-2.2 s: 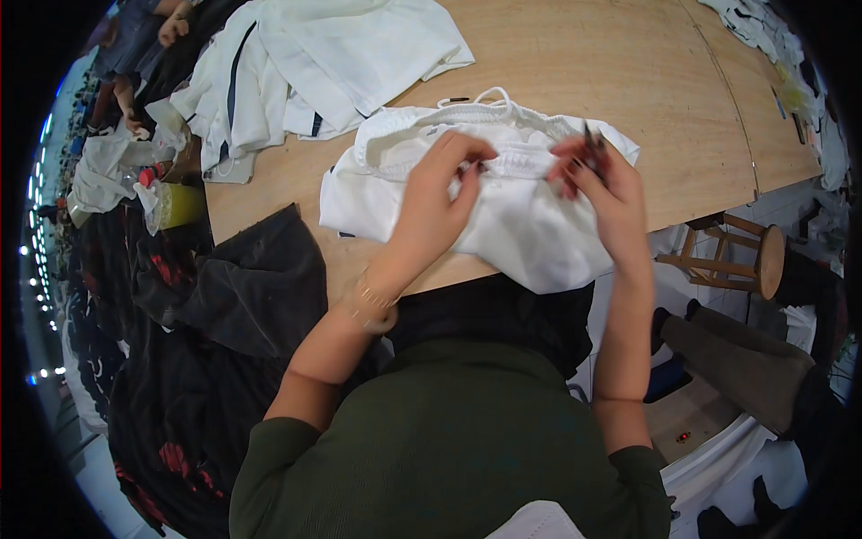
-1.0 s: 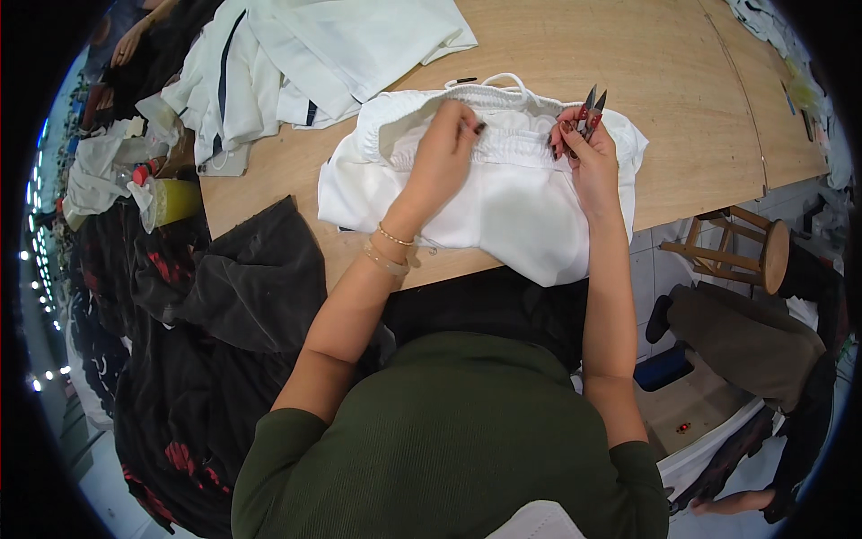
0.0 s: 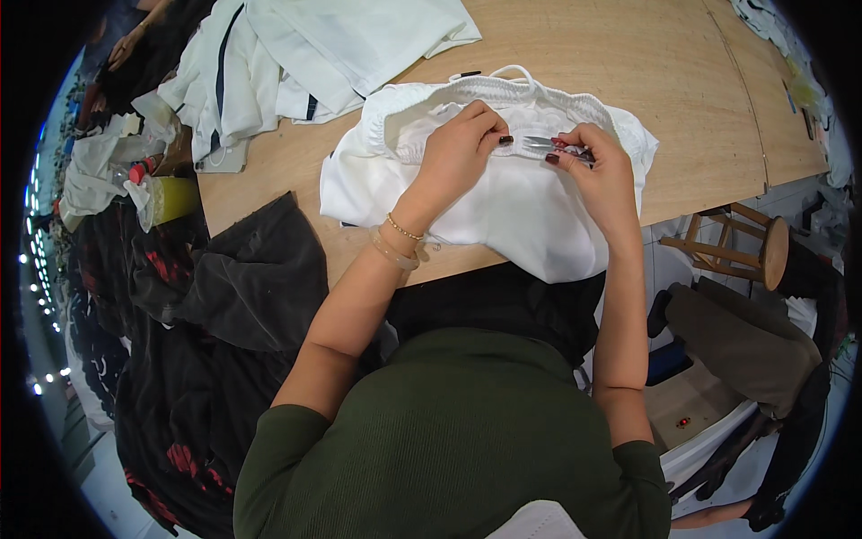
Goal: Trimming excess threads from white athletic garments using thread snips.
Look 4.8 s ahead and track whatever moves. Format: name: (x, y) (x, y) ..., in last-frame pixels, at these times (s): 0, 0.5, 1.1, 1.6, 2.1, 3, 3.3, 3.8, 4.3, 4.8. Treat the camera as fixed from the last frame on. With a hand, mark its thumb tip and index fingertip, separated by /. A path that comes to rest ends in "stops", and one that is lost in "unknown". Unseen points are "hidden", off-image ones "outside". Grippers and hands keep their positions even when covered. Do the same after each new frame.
metal thread snips: (555, 146) (544, 147) (540, 148) (540, 148) (537, 150) (534, 147) (539, 149) (550, 152) (548, 149) (530, 148)
right hand: (557, 151)/(568, 144) (545, 152)/(557, 147) (540, 153)/(551, 148) (540, 153)/(551, 148) (534, 157)/(546, 153) (533, 153)/(543, 149) (539, 155)/(550, 151) (547, 161)/(561, 156) (545, 160)/(558, 154) (530, 155)/(541, 151)

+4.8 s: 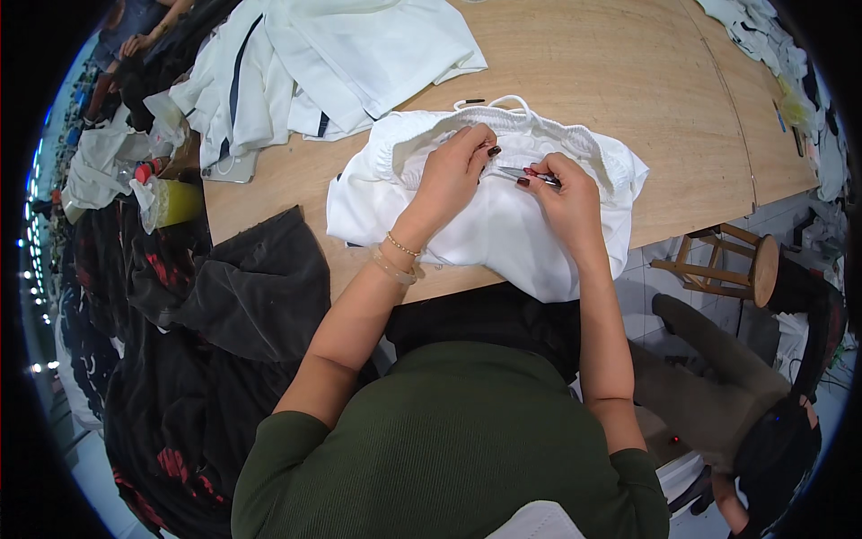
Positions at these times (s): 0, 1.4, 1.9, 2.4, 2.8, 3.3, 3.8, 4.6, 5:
metal thread snips: (529, 174) (524, 174) (528, 175) (538, 178) (519, 175) (517, 176) (523, 176) (554, 172) (554, 174)
pile of white garments with navy stripes: (292, 80) (292, 80) (292, 80) (292, 80) (292, 80) (292, 80) (292, 80) (291, 71) (389, 4)
left hand: (488, 151)/(487, 149) (488, 153)/(488, 148) (474, 143)/(478, 142) (475, 166)/(477, 161) (476, 161)/(476, 161) (477, 160)/(477, 160) (479, 162)/(478, 162) (271, 64)/(235, 77) outside
right hand: (530, 180)/(540, 177) (519, 178)/(532, 176) (523, 180)/(536, 178) (534, 182)/(547, 178) (515, 179)/(530, 178) (513, 179)/(528, 178) (520, 181)/(535, 179) (552, 175)/(555, 172) (555, 180)/(557, 176)

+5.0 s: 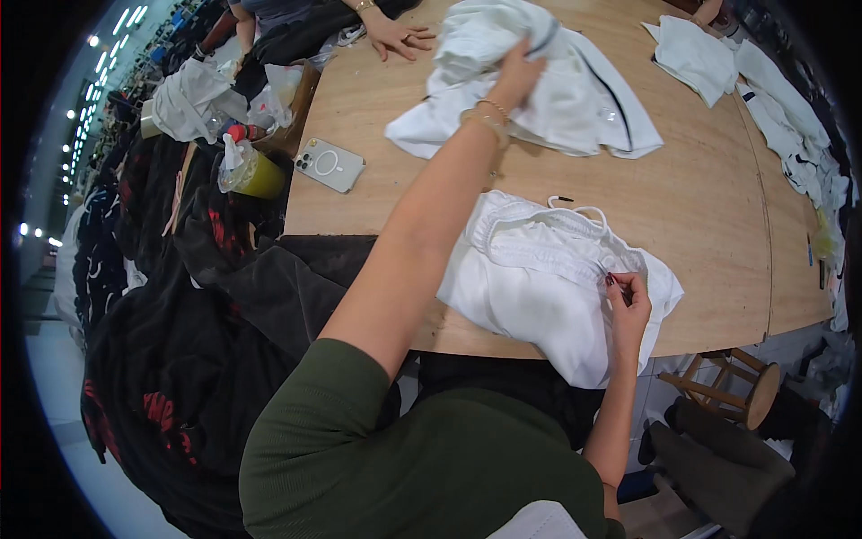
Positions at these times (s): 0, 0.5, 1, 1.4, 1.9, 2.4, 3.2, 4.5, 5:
metal thread snips: (612, 279) (619, 279) (618, 275) (617, 275) (617, 275) (617, 275) (617, 274) (611, 273) (592, 279)
pile of white garments with navy stripes: (525, 84) (597, 160) stops
left hand: (552, 66)/(538, 46) (582, 229)/(583, 223) (564, 258)/(567, 248) (558, 246)/(558, 239) (560, 256)/(565, 246) (559, 253)/(562, 247) (563, 257)/(564, 253) (564, 250)/(563, 241) (567, 248)/(563, 233)
right hand: (611, 285)/(613, 281) (617, 282)/(617, 277) (617, 280)/(617, 275) (617, 278)/(617, 275) (618, 278)/(617, 275) (616, 277)/(616, 274) (616, 276)/(616, 274) (605, 278)/(613, 276) (585, 284)/(598, 283)

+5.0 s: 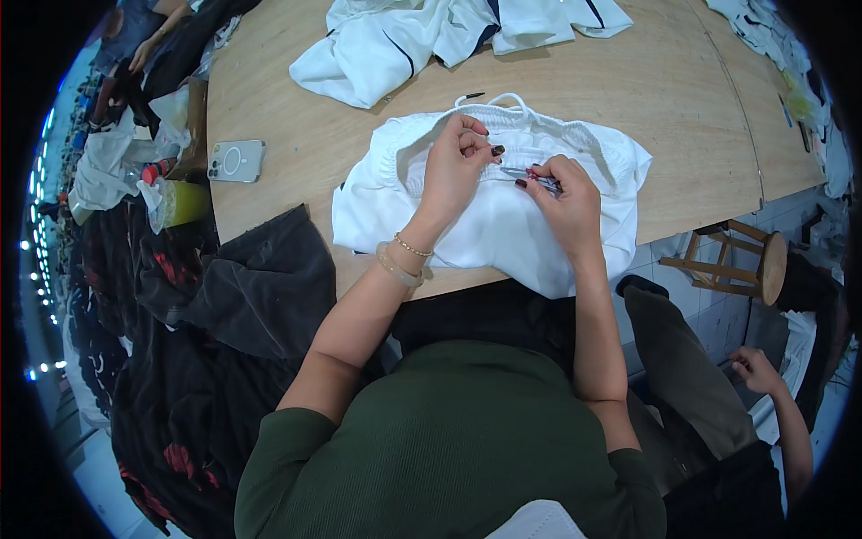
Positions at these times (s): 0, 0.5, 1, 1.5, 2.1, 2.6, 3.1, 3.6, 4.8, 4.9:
metal thread snips: (532, 175) (542, 166) (564, 79) (575, 117) (558, 151) (523, 165) (541, 162) (524, 161) (529, 152) (526, 152)
left hand: (493, 151)/(483, 136) (471, 139)/(466, 123) (437, 181)/(440, 166) (490, 172)/(480, 159) (488, 150)/(476, 133) (491, 149)/(476, 131) (465, 144)/(463, 128) (465, 161)/(474, 151) (489, 140)/(485, 141) (489, 139)/(485, 140)
right hand: (526, 184)/(542, 178) (539, 166)/(546, 168) (542, 100)/(533, 102) (559, 126)/(548, 125) (554, 156)/(558, 157) (517, 173)/(533, 170) (539, 171)/(553, 164) (518, 172)/(533, 162) (525, 155)/(536, 156) (523, 155)/(535, 156)

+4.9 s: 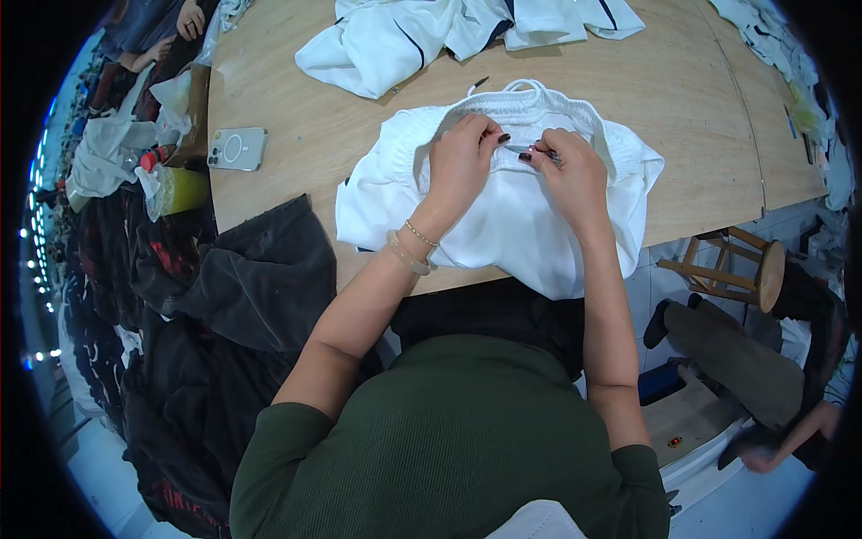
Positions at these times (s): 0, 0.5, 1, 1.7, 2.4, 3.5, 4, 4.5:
white drawstring shorts: (505, 194) (505, 194) (505, 194) (506, 197) (507, 197) (505, 197) (508, 199) (522, 189)
metal thread snips: (535, 150) (531, 150) (527, 148) (562, 139) (547, 153) (539, 153) (563, 146) (599, 156)
left hand: (497, 135)/(494, 136) (494, 137)/(491, 136) (493, 136)/(490, 135) (510, 139)/(511, 134) (491, 127)/(493, 129) (487, 124)/(492, 127) (496, 135)/(496, 133) (531, 155)/(525, 154)
right hand: (532, 153)/(543, 154) (527, 153)/(540, 154) (525, 151)/(537, 151) (562, 144)/(565, 146) (545, 159)/(559, 158) (542, 157)/(555, 158) (564, 151)/(567, 153) (588, 152)/(588, 152)

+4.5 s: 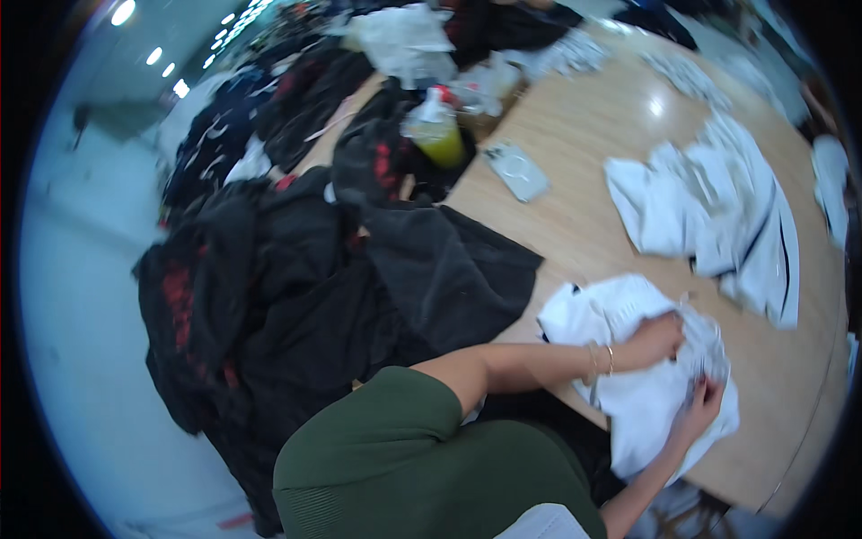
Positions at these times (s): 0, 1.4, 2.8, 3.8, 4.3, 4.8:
metal thread snips: (703, 383) (680, 354) (695, 352) (672, 365) (690, 367) (687, 368)
left hand: (667, 352)/(664, 349) (668, 317)/(666, 320) (655, 336)/(657, 333) (661, 333)/(657, 336) (633, 363)/(635, 369) (602, 368)/(611, 373)
right hand: (699, 376)/(699, 376) (675, 358)/(683, 359) (692, 354)/(694, 350) (665, 367)/(674, 369) (675, 360)/(685, 358) (675, 361)/(673, 358)

